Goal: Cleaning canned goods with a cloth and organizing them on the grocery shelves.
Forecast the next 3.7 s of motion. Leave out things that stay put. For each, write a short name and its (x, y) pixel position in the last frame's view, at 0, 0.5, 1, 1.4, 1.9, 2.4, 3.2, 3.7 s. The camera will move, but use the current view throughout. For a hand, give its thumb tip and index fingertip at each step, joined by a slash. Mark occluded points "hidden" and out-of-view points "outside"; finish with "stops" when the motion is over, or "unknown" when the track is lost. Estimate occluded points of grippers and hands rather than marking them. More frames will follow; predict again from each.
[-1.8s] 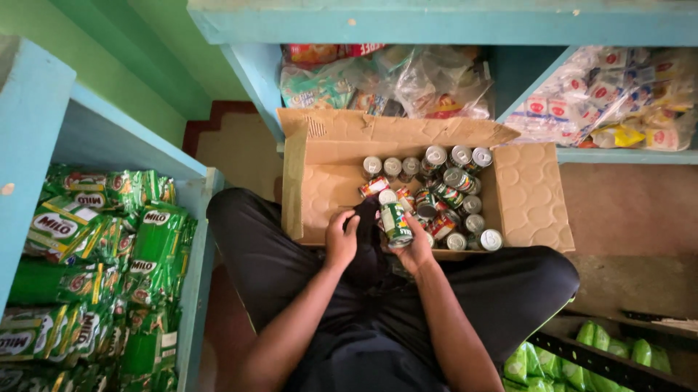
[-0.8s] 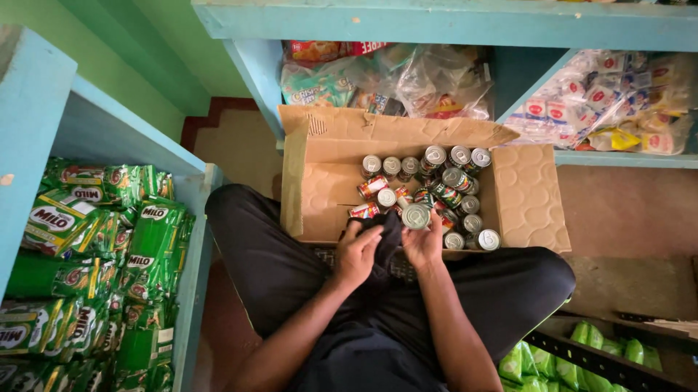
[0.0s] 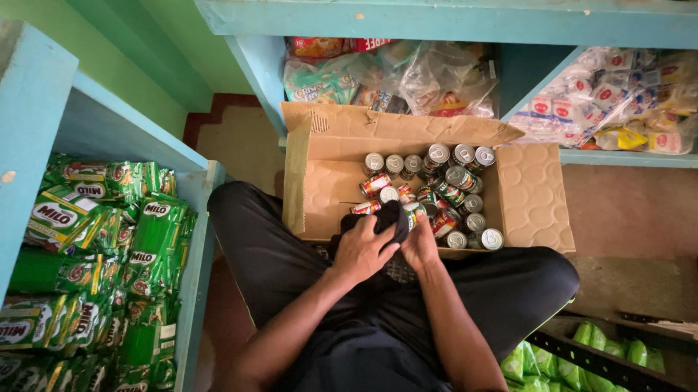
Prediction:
green-labeled sardine can: (412, 216) (412, 213) (412, 214) (412, 215) (455, 213) (443, 216) (440, 217) (419, 205)
black cloth: (384, 222) (373, 224) (373, 228) (375, 226) (390, 234) (385, 242) (402, 276) (402, 276)
left hand: (397, 250)/(398, 227) (389, 241)/(380, 218) (394, 252)/(398, 231) (391, 243)/(389, 220) (407, 267)/(410, 250) (395, 287)/(392, 285) (404, 232)/(409, 220) (418, 217)/(422, 204)
right hand: (419, 211)/(403, 201) (418, 214)/(417, 199) (419, 213)/(410, 201) (420, 216)/(416, 197) (470, 207)/(448, 194) (466, 219)/(455, 198) (463, 210)/(438, 199) (440, 210)/(406, 200)

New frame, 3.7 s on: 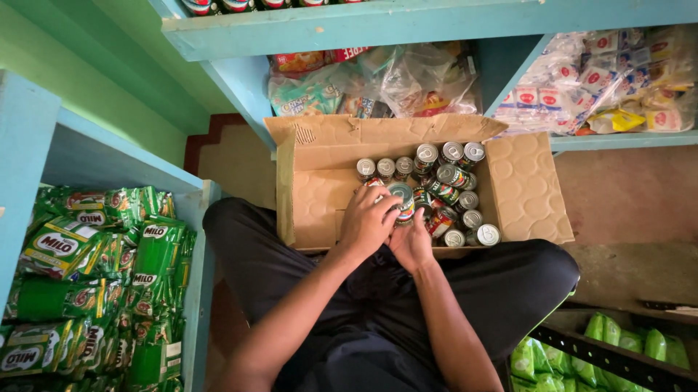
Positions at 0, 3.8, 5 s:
green-labeled sardine can: (400, 203) outside hidden
black cloth: (377, 272) (377, 272) (357, 266)
left hand: (397, 214)/(398, 201) outside (351, 253)/(364, 257)
right hand: (423, 206)/(390, 199) (366, 244)/(363, 229) (356, 230)/(354, 229)

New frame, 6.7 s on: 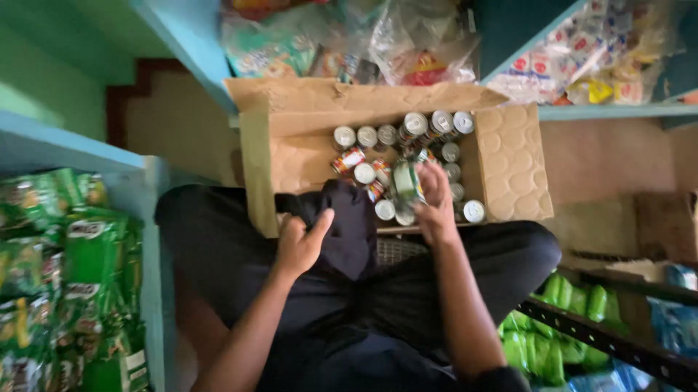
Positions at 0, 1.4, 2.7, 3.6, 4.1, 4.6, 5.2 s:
black cloth: (340, 223) (362, 223) (356, 219) (348, 221) (353, 219) (356, 207) (353, 220)
green-labeled sardine can: (408, 182) (405, 250) (394, 232) (392, 240) (394, 237) (391, 241) (380, 249)
left hand: (331, 218)/(328, 222) (394, 236)/(382, 232) (392, 236)/(381, 224) (386, 232)/(379, 221) (388, 231)/(383, 217) (380, 234)/(372, 225) (376, 235)/(369, 224)
right hand: (412, 207)/(423, 163) (415, 224)/(400, 197) (409, 217)/(392, 203) (401, 223)/(389, 203) (403, 219)/(399, 202) (406, 218)/(385, 205) (398, 223)/(382, 209)

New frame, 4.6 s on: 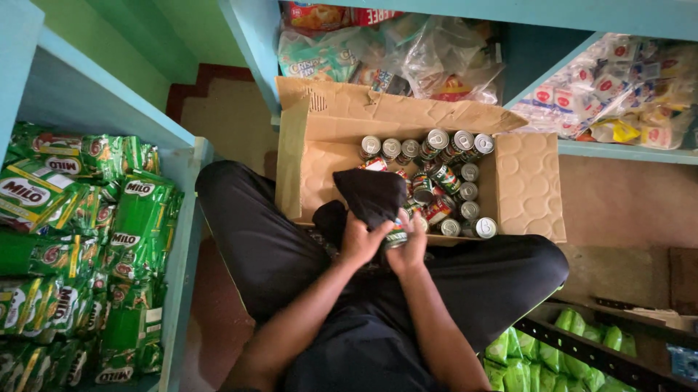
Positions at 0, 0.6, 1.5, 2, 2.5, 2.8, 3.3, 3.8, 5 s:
black cloth: (369, 198) (364, 211) (372, 212) (348, 216) (385, 205) (353, 219) (367, 221) (367, 219) (353, 216)
green-labeled sardine can: (397, 232) (387, 240) (404, 236) (393, 223) (398, 244) (392, 228) (413, 223) (406, 221) (393, 222)
left hand: (388, 221)/(381, 214) (384, 224)/(379, 214) (398, 233)/(395, 211) (345, 205)/(347, 202) (397, 234)/(387, 208) (343, 197)/(340, 201) (390, 233)/(384, 220) (393, 240)/(388, 222) (386, 237)/(372, 214)
right hand: (414, 214)/(396, 202) (406, 219)/(393, 207) (422, 214)/(398, 200) (415, 229)/(404, 203) (430, 218)/(404, 204) (416, 212)/(393, 201) (434, 213)/(420, 205) (421, 209)/(415, 205) (407, 210)/(405, 208)

